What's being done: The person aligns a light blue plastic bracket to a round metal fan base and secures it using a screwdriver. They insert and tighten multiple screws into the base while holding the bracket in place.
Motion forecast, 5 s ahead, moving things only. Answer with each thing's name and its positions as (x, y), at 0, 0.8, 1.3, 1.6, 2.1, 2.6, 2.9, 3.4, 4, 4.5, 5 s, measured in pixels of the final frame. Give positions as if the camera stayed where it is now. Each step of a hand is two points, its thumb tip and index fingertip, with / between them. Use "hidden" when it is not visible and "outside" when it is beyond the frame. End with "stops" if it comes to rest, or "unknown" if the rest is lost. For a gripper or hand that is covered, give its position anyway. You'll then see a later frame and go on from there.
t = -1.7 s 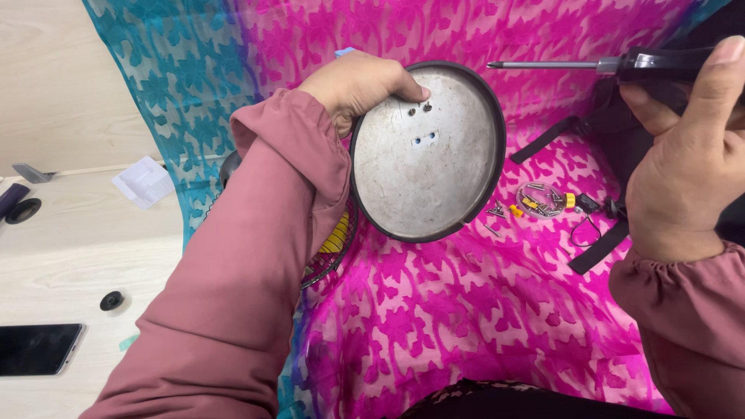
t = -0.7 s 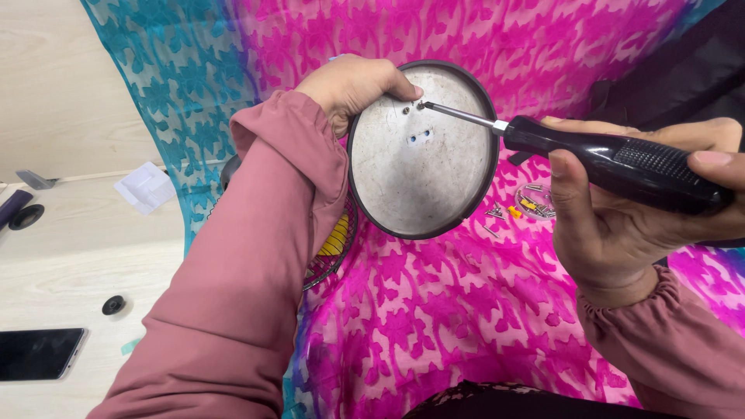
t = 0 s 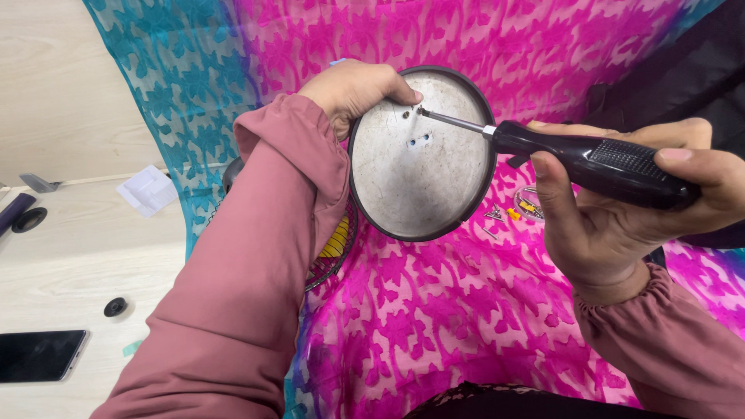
round metal fan base: (423, 154) (416, 149) (420, 154) (419, 153) (420, 147) (425, 141) (430, 144) (451, 151) (459, 150) (454, 147) (450, 154)
light blue plastic bracket: (336, 62) (324, 65) (328, 67) (328, 66) (324, 68) (325, 69) (332, 73) (360, 76) (366, 76) (365, 94) (369, 98)
black-handled screwdriver: (541, 145) (557, 126) (526, 150) (528, 150) (511, 151) (542, 124) (556, 116) (592, 107) (594, 119) (585, 126) (582, 120)
left hand: (414, 97)/(411, 103) (408, 93)/(404, 99) (411, 97)/(407, 101) (410, 97)/(407, 102) (410, 92)/(408, 98) (412, 86)/(404, 97) (421, 89)/(413, 99) (440, 101)/(430, 108) (445, 103)/(437, 109) (415, 96)/(437, 90) (418, 95)/(428, 113)
right hand: (540, 165)/(615, 133) (543, 155)/(660, 152) (522, 161)/(636, 160) (525, 165)/(644, 159) (500, 175)/(604, 167) (569, 135)/(595, 115) (600, 116)/(611, 88) (616, 127)/(616, 85) (629, 156)/(624, 115) (617, 155)/(609, 120) (596, 148)/(584, 102)

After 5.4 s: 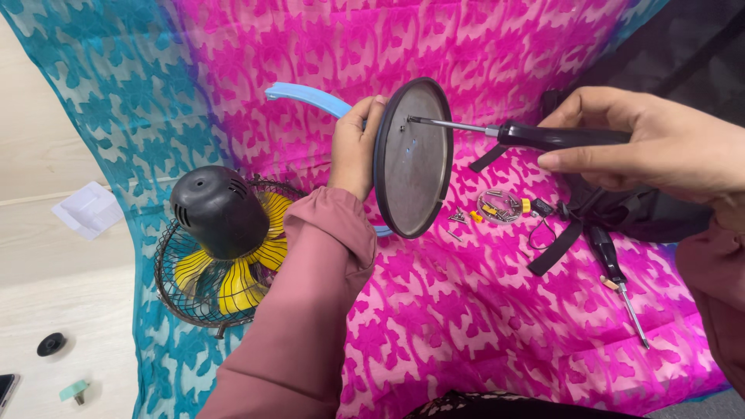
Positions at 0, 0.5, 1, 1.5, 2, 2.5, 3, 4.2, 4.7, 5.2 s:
round metal fan base: (414, 158) (413, 163) (415, 162) (411, 154) (420, 153) (419, 142) (415, 146) (422, 148) (429, 154) (428, 150)
light blue plastic bracket: (332, 105) (333, 106) (335, 108) (325, 107) (335, 102) (373, 106) (370, 102) (379, 111) (388, 116) (390, 116)
black-handled screwdriver: (533, 136) (530, 140) (531, 142) (523, 127) (538, 128) (534, 122) (531, 123) (533, 132) (549, 132) (546, 134)
left hand: (381, 100)/(393, 119) (383, 105)/(396, 122) (388, 103)/(398, 111) (380, 101)/(391, 106) (389, 101)/(359, 87) (383, 122)/(374, 107) (371, 104)/(397, 115) (387, 119)/(401, 110) (396, 122)/(393, 108) (390, 119)/(393, 102)
right hand: (554, 158)/(550, 152) (556, 148)/(541, 149) (555, 152)/(541, 135) (564, 143)/(542, 119) (567, 134)/(549, 121) (569, 156)/(556, 120) (564, 134)/(549, 116) (567, 148)/(545, 139) (605, 103)/(560, 136) (580, 144)/(563, 133)

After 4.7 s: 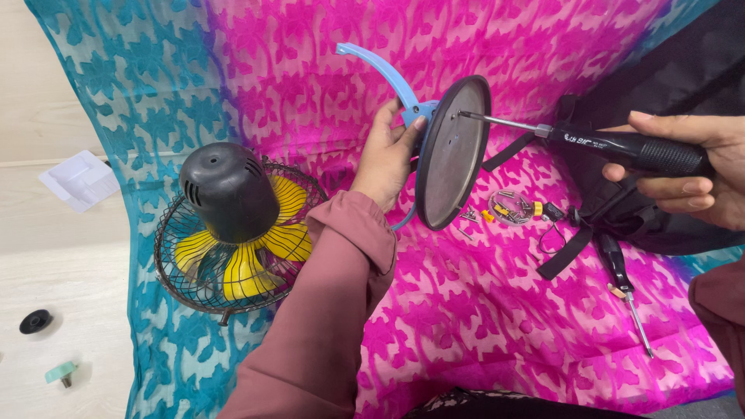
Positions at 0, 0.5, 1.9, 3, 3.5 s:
round metal fan base: (453, 152) (454, 149) (431, 158) (421, 149) (420, 151)
light blue plastic bracket: (414, 111) (419, 111) (378, 85) (366, 75) (366, 75)
black-handled screwdriver: (581, 140) (577, 141) (594, 133) (535, 144) (536, 144)
left hand: (423, 117)/(419, 103) (419, 114)/(422, 96) (419, 131)/(430, 106) (392, 116)/(407, 111) (392, 117)/(404, 116)
right hand: (644, 114)/(591, 144) (613, 154)/(594, 142) (606, 156)/(606, 139) (545, 172)/(543, 137) (546, 172)/(544, 135)

